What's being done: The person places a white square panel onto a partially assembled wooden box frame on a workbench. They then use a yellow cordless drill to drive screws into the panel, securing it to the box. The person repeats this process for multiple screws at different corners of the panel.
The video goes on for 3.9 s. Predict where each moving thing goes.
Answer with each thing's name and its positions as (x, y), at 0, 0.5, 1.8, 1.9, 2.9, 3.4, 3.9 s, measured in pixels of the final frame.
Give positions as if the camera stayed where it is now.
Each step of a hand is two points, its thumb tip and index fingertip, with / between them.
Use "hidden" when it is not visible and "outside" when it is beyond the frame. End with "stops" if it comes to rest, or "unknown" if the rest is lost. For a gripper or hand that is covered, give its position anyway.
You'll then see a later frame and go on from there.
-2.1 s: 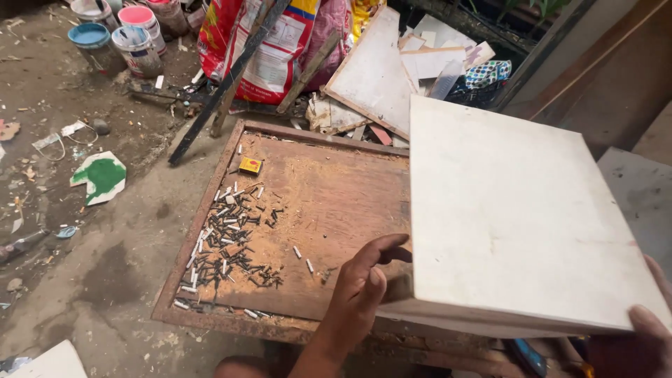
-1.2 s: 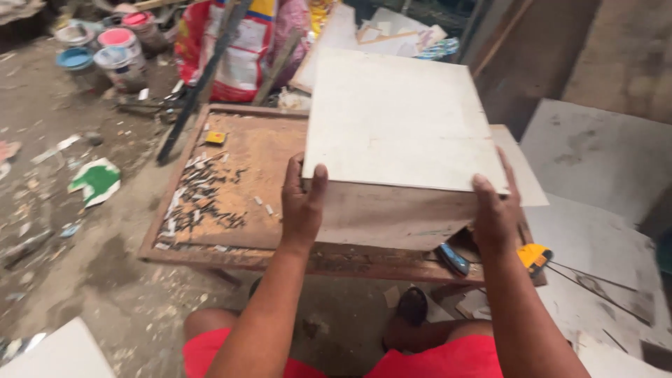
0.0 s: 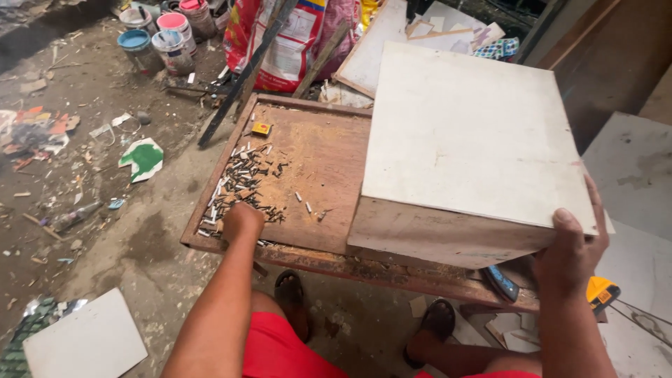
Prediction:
left hand: (255, 214)/(253, 222) (259, 178)/(260, 176) (370, 152)/(373, 157) (370, 153)/(371, 158) (393, 154)/(393, 148) (345, 146)/(359, 136) (361, 137)/(367, 127)
right hand: (560, 218)/(579, 176) (560, 215)/(579, 175) (554, 198)/(567, 159) (555, 199)/(568, 159) (555, 201)/(577, 167) stops

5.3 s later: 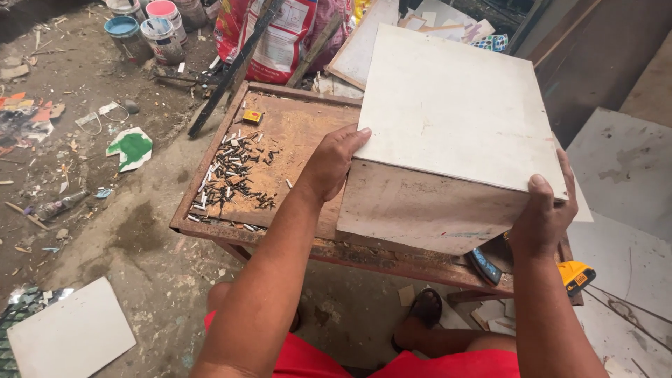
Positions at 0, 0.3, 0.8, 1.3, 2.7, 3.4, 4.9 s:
left hand: (369, 132)/(383, 128) (369, 132)/(385, 128) (365, 134)/(377, 133) (363, 137)/(377, 134) (369, 137)/(382, 133) (371, 143)/(375, 134) (375, 152)/(378, 148)
right hand: (536, 183)/(556, 151) (536, 184)/(557, 152) (541, 189)/(557, 153) (557, 192)/(569, 161) (544, 189)/(558, 153) stops

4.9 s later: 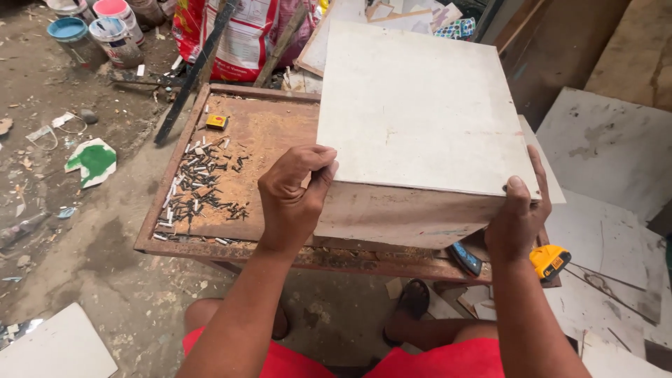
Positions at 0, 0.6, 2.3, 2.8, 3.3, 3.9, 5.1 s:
white square panel: (418, 107) (417, 103) (411, 131) (407, 133) (411, 137) (416, 143) (417, 144)
wooden box frame: (404, 215) (408, 214) (397, 227) (394, 226) (397, 227) stops
yellow cordless drill: (546, 260) (542, 251) hidden hidden (415, 53) (384, 45) (374, 54)
left hand: (335, 164)/(337, 160) (336, 170)/(337, 166) (330, 176)/(317, 153) (329, 174)/(316, 151) (329, 176)/(315, 154) (332, 179)/(315, 157) (334, 181)/(317, 155)
right hand: (513, 185)/(527, 148) (496, 242)/(513, 226) unknown

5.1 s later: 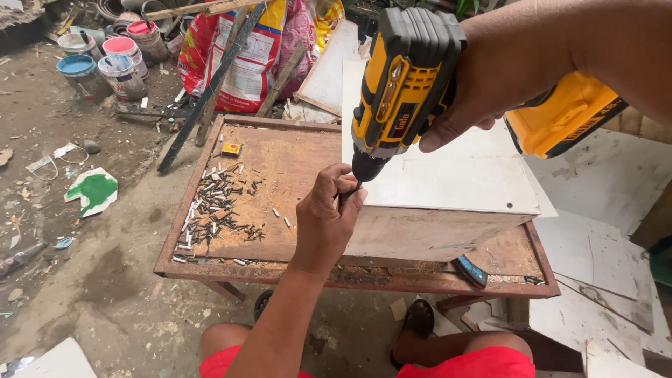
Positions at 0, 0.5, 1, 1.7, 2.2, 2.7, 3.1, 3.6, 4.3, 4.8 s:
yellow cordless drill: (410, 84) (405, 84) (402, 85) (401, 87) (402, 88) (393, 92) (395, 92) (399, 100) stops
left hand: (362, 193)/(349, 169) (361, 193)/(348, 171) (360, 193)/(347, 171) (360, 193)/(347, 170) (359, 192)/(346, 170) (358, 190)/(344, 167) (362, 193)/(343, 167) (369, 205)/(334, 173) (368, 195)/(327, 161) (368, 197)/(328, 162)
right hand: (426, 149)/(407, 131) (423, 153)/(414, 134) (420, 154)/(407, 134) (420, 154)/(407, 135) (423, 155)/(404, 135) (414, 157)/(393, 137) (416, 158)/(397, 138) (420, 164)/(394, 146) (418, 157)/(393, 138) (421, 157)/(393, 140)

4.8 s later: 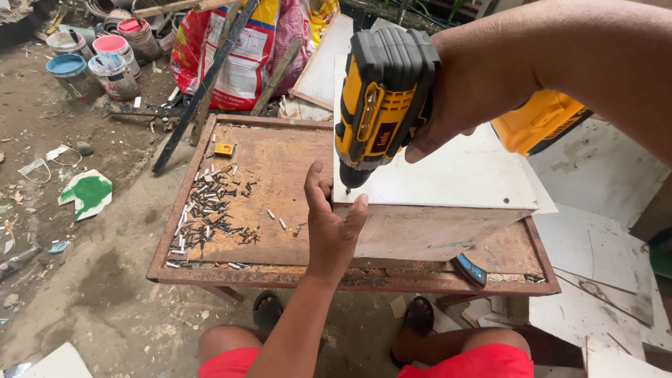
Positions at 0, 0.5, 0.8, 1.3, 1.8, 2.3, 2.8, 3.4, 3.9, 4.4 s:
white square panel: (430, 161) (430, 160) (431, 161) (430, 160) (429, 163) (430, 161) (433, 143) (432, 139) (426, 141) (424, 137)
wooden box frame: (422, 232) (423, 232) (424, 231) (423, 232) (424, 236) (427, 236) (427, 237) (422, 237) (392, 239) (390, 237)
yellow cordless drill: (386, 99) (388, 98) (387, 98) (385, 101) (383, 108) (385, 109) (448, 65) (660, 154) (655, 154) (644, 146)
left hand: (362, 200)/(321, 164) (362, 200)/(323, 165) (362, 200)/(324, 166) (361, 200)/(324, 166) (361, 203)/(332, 171) (361, 203)/(332, 177) (363, 206)/(342, 180) (349, 206)/(375, 161) (431, 207)/(456, 180) (446, 218)/(499, 199)
right hand: (414, 160)/(385, 142) (419, 152)/(389, 136) (421, 150)/(389, 137) (417, 148)/(390, 137) (417, 151)/(389, 138) (420, 151)/(391, 140) (472, 141)/(422, 110) (648, 215)/(597, 183) (643, 215)/(600, 182) (638, 208)/(596, 178)

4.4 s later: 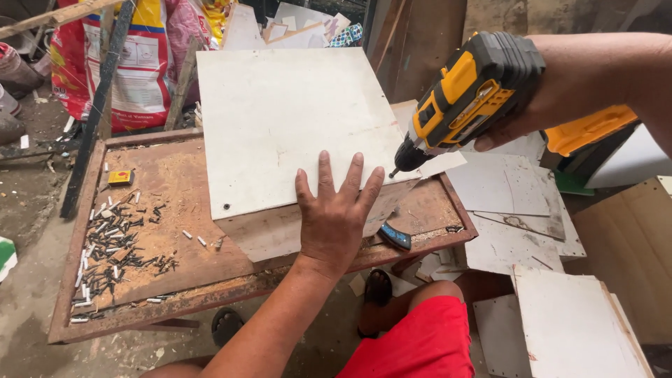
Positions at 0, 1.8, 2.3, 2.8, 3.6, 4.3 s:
wooden box frame: (289, 231) (290, 218) (289, 224) (296, 236) (297, 235) (317, 226)
yellow cordless drill: (478, 94) hidden (464, 100) (518, 48) (456, 208) (461, 219)
left hand: (343, 198)/(382, 169) (362, 180)/(380, 163) (361, 187)/(379, 165) (367, 206)/(393, 179) (379, 204)/(398, 184) (252, 170)/(238, 167)

